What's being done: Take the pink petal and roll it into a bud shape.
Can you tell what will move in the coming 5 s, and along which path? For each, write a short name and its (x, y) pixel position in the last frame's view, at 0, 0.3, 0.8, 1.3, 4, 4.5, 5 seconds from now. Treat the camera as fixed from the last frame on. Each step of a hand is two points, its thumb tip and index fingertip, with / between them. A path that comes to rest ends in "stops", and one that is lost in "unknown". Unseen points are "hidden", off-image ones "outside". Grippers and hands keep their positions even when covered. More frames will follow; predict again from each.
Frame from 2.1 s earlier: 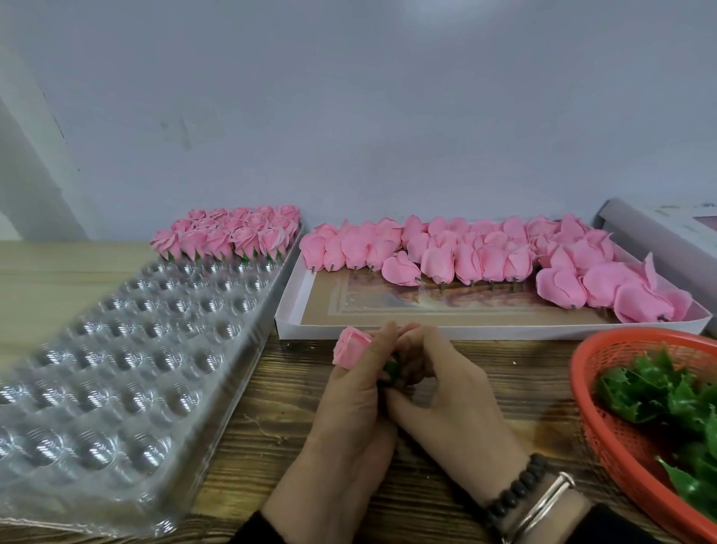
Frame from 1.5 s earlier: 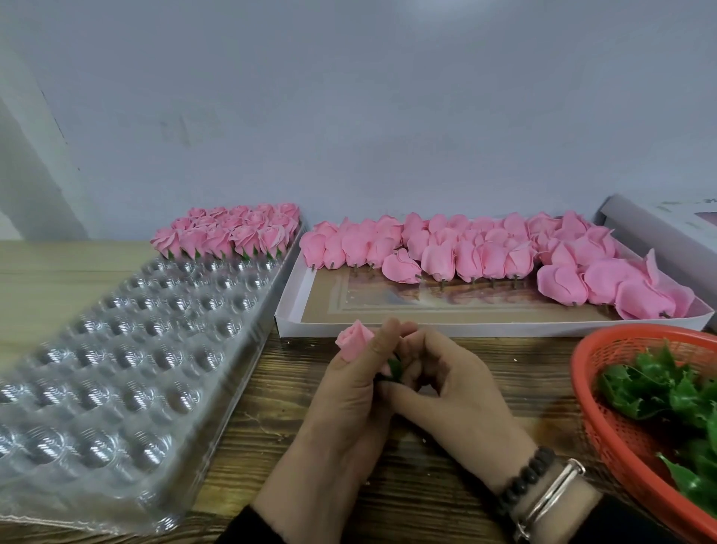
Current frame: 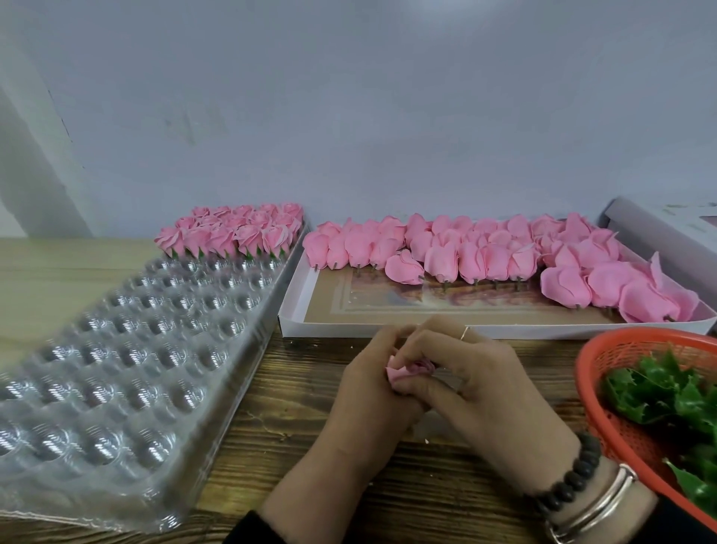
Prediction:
left hand: (429, 387)/(431, 335) (423, 398)/(437, 406) (458, 352)/(509, 372) (461, 381)/(455, 385) (423, 358)/(432, 330) (439, 383)/(452, 348) (355, 376)/(361, 371)
right hand: (387, 379)/(388, 374) (386, 384)/(380, 369) (388, 346)/(365, 359) (376, 416)/(370, 324) (396, 342)/(366, 316) (397, 354)/(365, 313) (405, 358)/(353, 323)

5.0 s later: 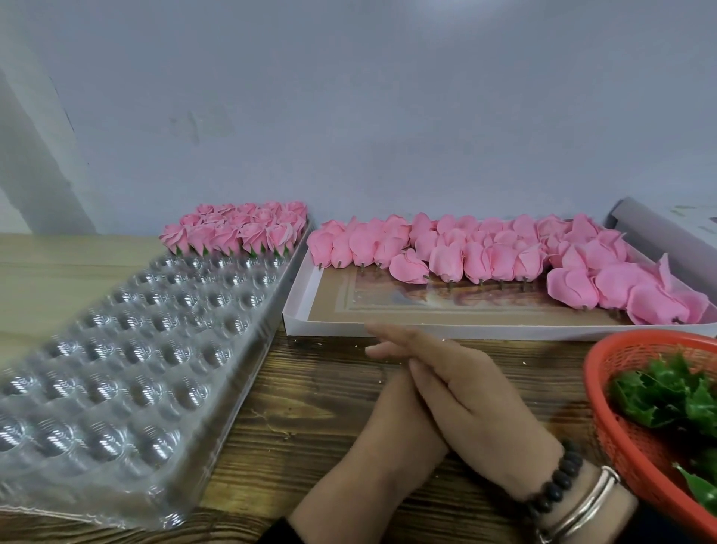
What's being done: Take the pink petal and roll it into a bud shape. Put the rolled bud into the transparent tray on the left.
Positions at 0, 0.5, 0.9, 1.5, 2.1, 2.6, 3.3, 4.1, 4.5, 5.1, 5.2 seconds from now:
pink foam rose with green base: hidden (409, 360) (355, 342) (392, 335) (399, 338) (358, 307) (258, 227) (272, 248) stops
left hand: (360, 375)/(365, 371) (448, 363)/(455, 374) (410, 329)/(408, 319) (442, 336)/(443, 320) (436, 351)/(407, 317) (392, 310)/(354, 283) (276, 232)/(251, 214) (284, 261)/(268, 248) (284, 264)/(268, 251) (369, 230)/(354, 233) (400, 245)/(378, 251)
right hand: (411, 358)/(359, 322) (397, 392)/(398, 298) (393, 385)/(401, 350) (400, 375)/(410, 337) (405, 369)/(421, 346) (403, 358)/(419, 316) (410, 361)/(411, 342) stops

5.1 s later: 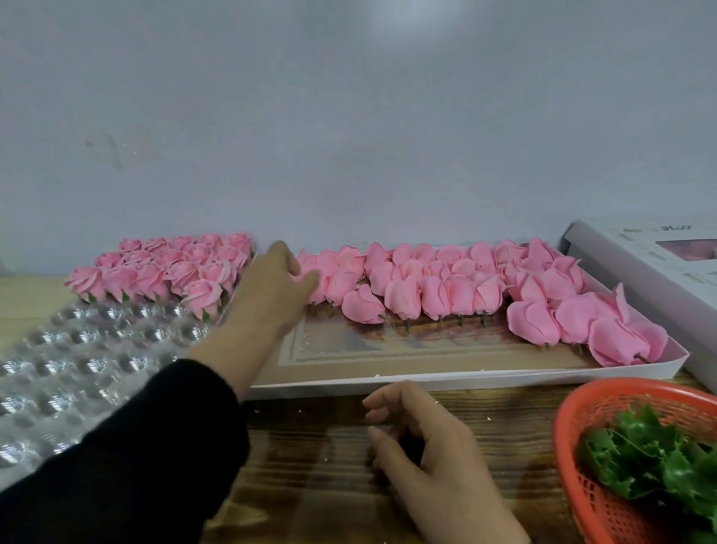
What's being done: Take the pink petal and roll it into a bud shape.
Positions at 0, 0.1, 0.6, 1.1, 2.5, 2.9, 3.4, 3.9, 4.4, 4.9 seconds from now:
pink foam rose bud: (363, 305) (363, 305) (368, 296) (375, 361) (355, 471) (286, 429) (303, 429) (315, 439) (315, 437) (345, 437)
left hand: (314, 269)/(297, 274) (351, 283)/(328, 290) (379, 304)/(344, 281) (388, 387)/(351, 330) (407, 465)/(409, 437) (377, 433)/(356, 427) (377, 431)/(379, 413) (363, 408)/(379, 401) (377, 445)/(333, 412) (398, 486)/(348, 358)
right hand: (362, 432)/(357, 413) (363, 434)/(356, 417) (371, 429)/(355, 406) (371, 413)/(351, 385) (348, 444)/(307, 403) (376, 468)/(358, 423) (323, 481)/(334, 448) (312, 489)/(319, 452) (336, 453)/(336, 420) (361, 429)/(360, 426)

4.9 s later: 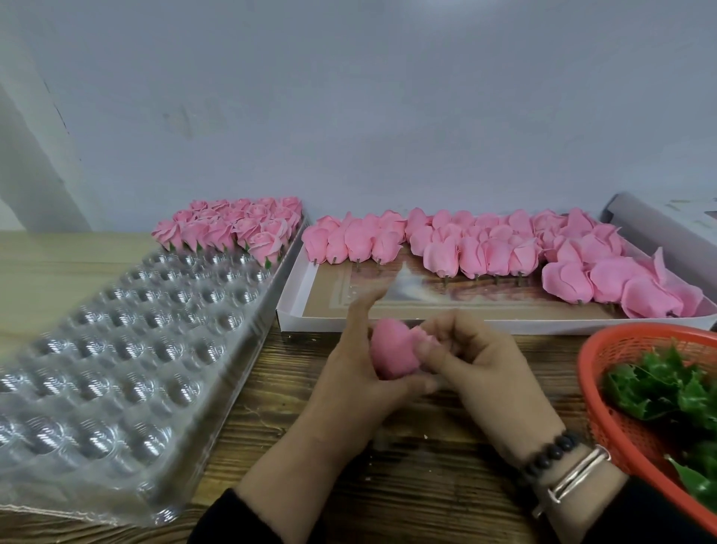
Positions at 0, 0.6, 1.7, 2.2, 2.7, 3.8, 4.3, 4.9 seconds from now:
green plastic calyx: hidden hidden hidden hidden (585, 322) (372, 344) stops
left hand: (439, 387)/(400, 286) (407, 350)/(411, 343) unknown
right hand: (409, 346)/(408, 341) (380, 401)/(387, 291) unknown

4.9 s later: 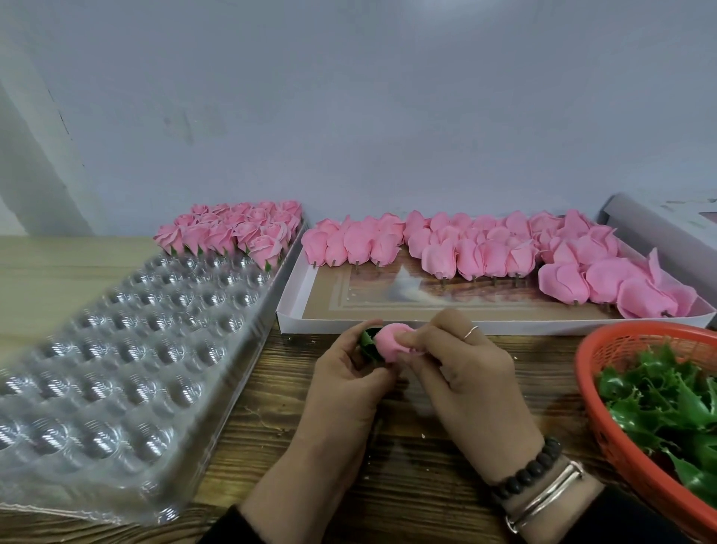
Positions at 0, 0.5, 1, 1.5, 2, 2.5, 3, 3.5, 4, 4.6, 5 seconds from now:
pink foam rose bud: (395, 342) (403, 341) (385, 377) (338, 337) (353, 339) (351, 338) (362, 332) (360, 341) (352, 340) (384, 363) (400, 371)
green plastic calyx: (370, 345) (384, 345) (377, 356) (369, 368) (387, 370) (390, 362) (397, 360) (385, 368) (373, 377) hidden hidden
left hand: (406, 369)/(401, 326) (409, 383)/(421, 326) (402, 376)/(400, 370) (385, 325)/(397, 313) (407, 336)/(421, 319) (411, 327)/(418, 331) (420, 329)/(419, 327) (422, 344)/(414, 351) (413, 334)/(424, 344) (404, 374)/(426, 360) (432, 422)/(431, 355)
right hand: (407, 350)/(403, 342) (398, 349)/(392, 339) (383, 359)/(376, 369) (407, 349)/(411, 316) (367, 379)/(384, 354) (365, 383)/(380, 357) (370, 375)/(381, 353) (378, 380)/(362, 360) (363, 381)/(369, 376) (356, 391)/(355, 344) (403, 381)/(386, 359)

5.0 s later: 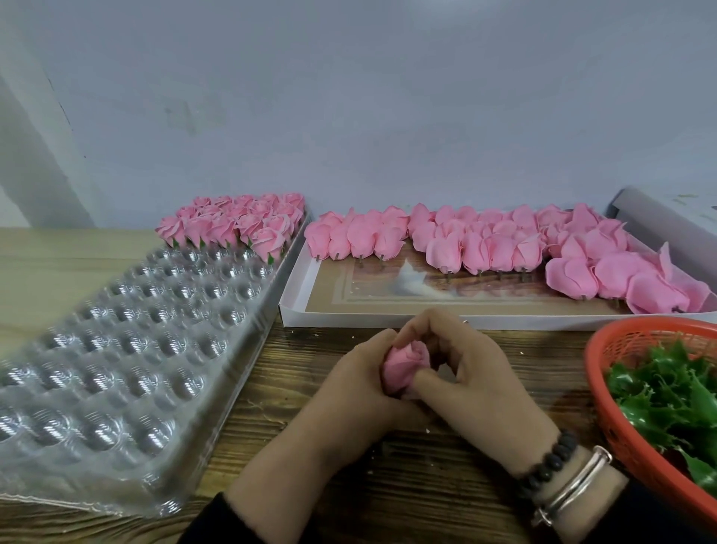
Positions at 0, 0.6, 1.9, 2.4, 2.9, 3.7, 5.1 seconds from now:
pink foam rose bud: (404, 366) (393, 353) (417, 367) (403, 362) (420, 376) hidden (407, 371)
left hand: (437, 417)/(437, 349) (431, 379)/(436, 369) (445, 376)/(461, 375) (439, 363)/(446, 364) (447, 391)/(454, 380) (450, 399)/(480, 399) (445, 351)/(461, 358)
right hand: (408, 376)/(391, 353) (416, 377)/(382, 325) (360, 384)/(362, 344) (403, 329)/(379, 301) (368, 372)/(342, 353) (383, 353)/(353, 355) (395, 328)/(359, 324)

